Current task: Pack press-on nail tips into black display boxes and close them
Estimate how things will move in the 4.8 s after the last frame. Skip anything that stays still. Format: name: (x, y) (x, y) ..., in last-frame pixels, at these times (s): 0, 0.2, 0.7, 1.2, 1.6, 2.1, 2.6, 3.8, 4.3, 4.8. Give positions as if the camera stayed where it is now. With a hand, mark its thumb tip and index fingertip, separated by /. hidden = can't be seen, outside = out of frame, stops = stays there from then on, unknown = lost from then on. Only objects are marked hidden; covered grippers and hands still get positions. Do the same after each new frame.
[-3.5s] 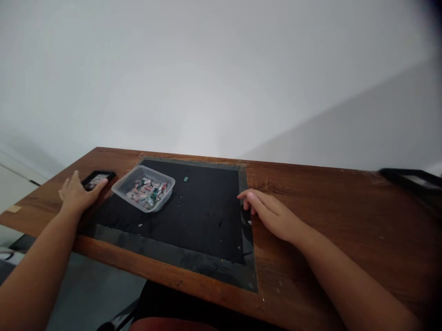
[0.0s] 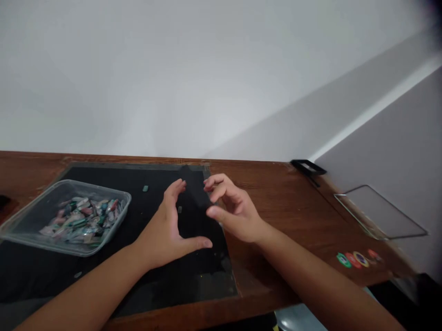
black hinged display box with clear windows: (197, 190) (191, 199) (198, 214) (202, 211) (201, 219) (198, 223) (201, 228) (200, 227) (207, 223) (206, 235)
left hand: (207, 235)/(185, 183) (206, 231)/(185, 182) (189, 210)/(211, 203) (209, 226)/(202, 202) (209, 231)/(203, 204) (210, 240)/(202, 207) (214, 246)/(204, 205) (208, 261)/(184, 184) (212, 251)/(184, 183) (218, 262)/(187, 188)
right hand: (205, 207)/(210, 203) (196, 232)/(204, 225) (194, 256)/(207, 175) (196, 246)/(201, 178) (200, 251)/(196, 185) (207, 264)/(194, 183) (206, 268)/(185, 204) (206, 273)/(187, 214) (211, 257)/(196, 198) (216, 264)/(188, 216)

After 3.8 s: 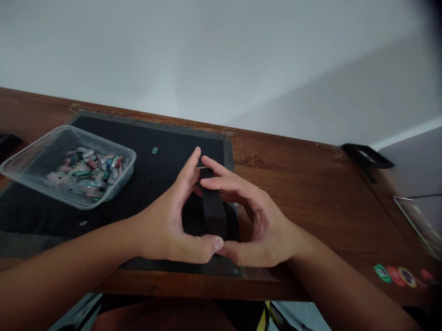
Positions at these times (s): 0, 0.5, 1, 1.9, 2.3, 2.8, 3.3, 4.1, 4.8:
black hinged display box with clear windows: (213, 204) (224, 201) (218, 215) (219, 214) (219, 221) (220, 222) (229, 185) (209, 194) (223, 218)
left hand: (216, 243)/(199, 149) (225, 236)/(199, 148) (230, 247)/(202, 155) (224, 253)/(223, 163) (227, 264)/(214, 165) (228, 266)/(218, 167) (221, 201)/(197, 164) (232, 224)/(201, 147) (224, 251)/(224, 174)
right hand: (213, 257)/(198, 185) (222, 242)/(215, 167) (226, 248)/(200, 189) (221, 249)/(203, 191) (222, 256)/(201, 200) (224, 263)/(209, 187) (235, 202)/(239, 169) (212, 243)/(220, 162) (223, 274)/(206, 185)

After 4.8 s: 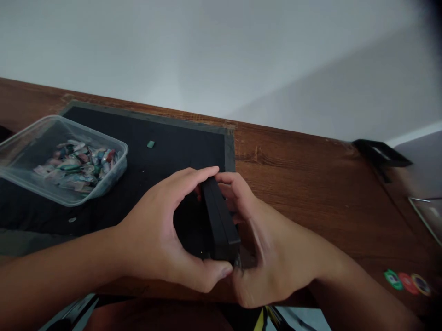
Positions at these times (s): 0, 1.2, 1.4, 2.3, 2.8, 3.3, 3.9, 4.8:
black hinged display box with clear windows: (220, 219) (242, 171) (254, 154) (225, 188) (222, 189) stops
small grey nail tip: (188, 176) (188, 176) (188, 176) (203, 184) (201, 191) stops
wide green nail tip: (151, 144) (151, 144) (151, 144) (151, 144) (151, 144) hidden hidden (203, 180)
left hand: (220, 254)/(223, 169) (213, 213)/(214, 170) (201, 190)/(199, 164) (202, 186)/(203, 182) (200, 193)/(200, 189) (183, 162)/(166, 131) (161, 163)/(167, 133) (202, 177)/(201, 151)
right hand: (218, 281)/(202, 181) (273, 139)/(266, 151) (275, 131)/(274, 144) (223, 176)/(232, 174) (219, 182)/(227, 178) (250, 163)/(239, 167) (235, 167)/(235, 170) (230, 183)/(239, 172)

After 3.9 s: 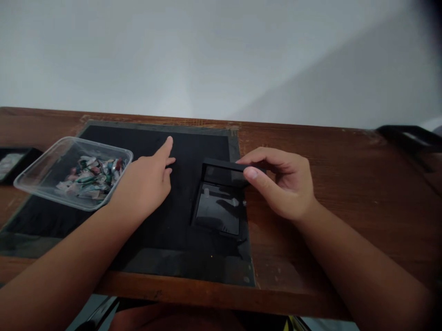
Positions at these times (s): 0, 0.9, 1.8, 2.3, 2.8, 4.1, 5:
wide green nail tip: hidden (208, 182) (217, 198) (225, 208) hidden (221, 200) (228, 233)
left hand: (168, 169)/(171, 140) (205, 180)/(202, 155) (215, 200)/(217, 170) (201, 176)/(188, 161) (223, 213)/(218, 217) (222, 209)/(222, 220) (223, 214)/(227, 210)
right hand: (237, 169)/(239, 171) (232, 184)/(240, 173) (218, 201)/(213, 192) (224, 209)/(218, 204) (221, 210)/(216, 209) (230, 193)/(225, 197) (226, 194)/(221, 193)

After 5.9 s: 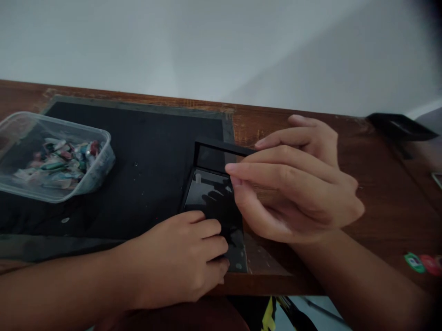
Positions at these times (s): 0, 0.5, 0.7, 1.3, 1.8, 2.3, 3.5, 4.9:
wide green nail tip: hidden hidden hidden (207, 205) (205, 207) (209, 200) (212, 194) (206, 185)
left hand: (224, 272)/(221, 264) (223, 264)/(230, 265) (226, 231)/(232, 238) (216, 190)/(217, 170) (216, 199)/(217, 186) (212, 183)/(217, 172) (214, 199)/(212, 173) (200, 185)/(197, 173)
right hand: (239, 169)/(231, 174) (234, 181)/(227, 186) (228, 188)/(221, 195) (205, 205)/(214, 198) (204, 207)/(202, 197) (204, 204)/(200, 184) (210, 195)/(207, 180) (214, 190)/(211, 183)

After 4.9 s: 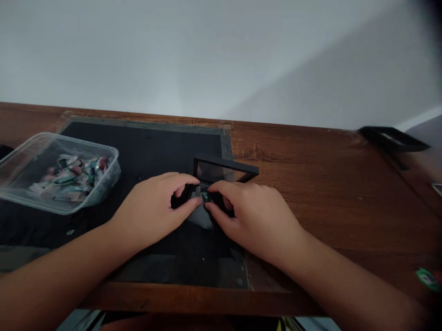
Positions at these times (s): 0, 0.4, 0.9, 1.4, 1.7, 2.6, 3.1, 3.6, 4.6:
left hand: (200, 196)/(197, 185) (201, 196)/(198, 190) (197, 195)/(201, 190) (196, 195)/(199, 191) (195, 189)/(189, 185) (105, 171)/(109, 167) (96, 179)/(95, 181) (82, 148)/(77, 155) (204, 241)/(186, 230)
right hand: (214, 202)/(211, 195) (210, 200)/(206, 192) (209, 199)/(208, 191) (204, 204)/(203, 198) (203, 208)/(198, 212) (203, 207)/(197, 211) (203, 211)/(198, 220) (201, 214)/(197, 222) (194, 233)/(187, 217)

